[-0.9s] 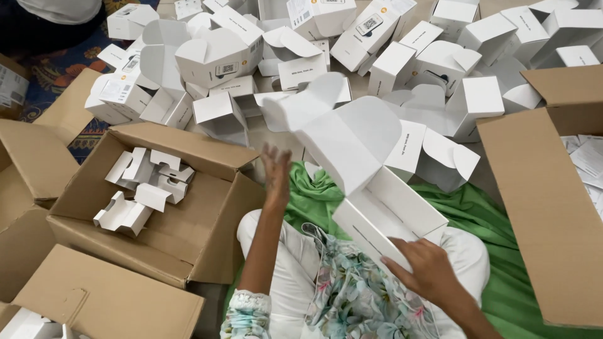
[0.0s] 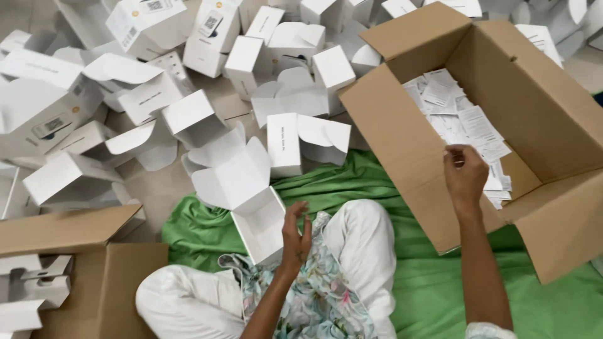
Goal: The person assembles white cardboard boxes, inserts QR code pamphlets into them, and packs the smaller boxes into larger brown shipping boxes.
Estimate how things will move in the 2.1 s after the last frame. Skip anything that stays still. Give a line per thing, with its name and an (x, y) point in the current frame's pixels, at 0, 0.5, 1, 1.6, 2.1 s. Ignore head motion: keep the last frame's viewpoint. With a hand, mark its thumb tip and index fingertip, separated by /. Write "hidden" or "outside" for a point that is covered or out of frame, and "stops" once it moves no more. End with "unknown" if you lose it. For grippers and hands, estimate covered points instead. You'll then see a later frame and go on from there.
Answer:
white printed pamphlets: (438, 89) (438, 89) (445, 84) (451, 45) (468, 70)
left hand: (305, 217)/(301, 204) (387, 227)/(388, 220) (391, 228)/(393, 220) (389, 228)/(390, 221) (419, 136)/(414, 119)
right hand: (446, 152)/(449, 149) (434, 120)/(434, 114) (406, 120)/(427, 106) (459, 68)/(462, 74) (460, 98)/(466, 97)

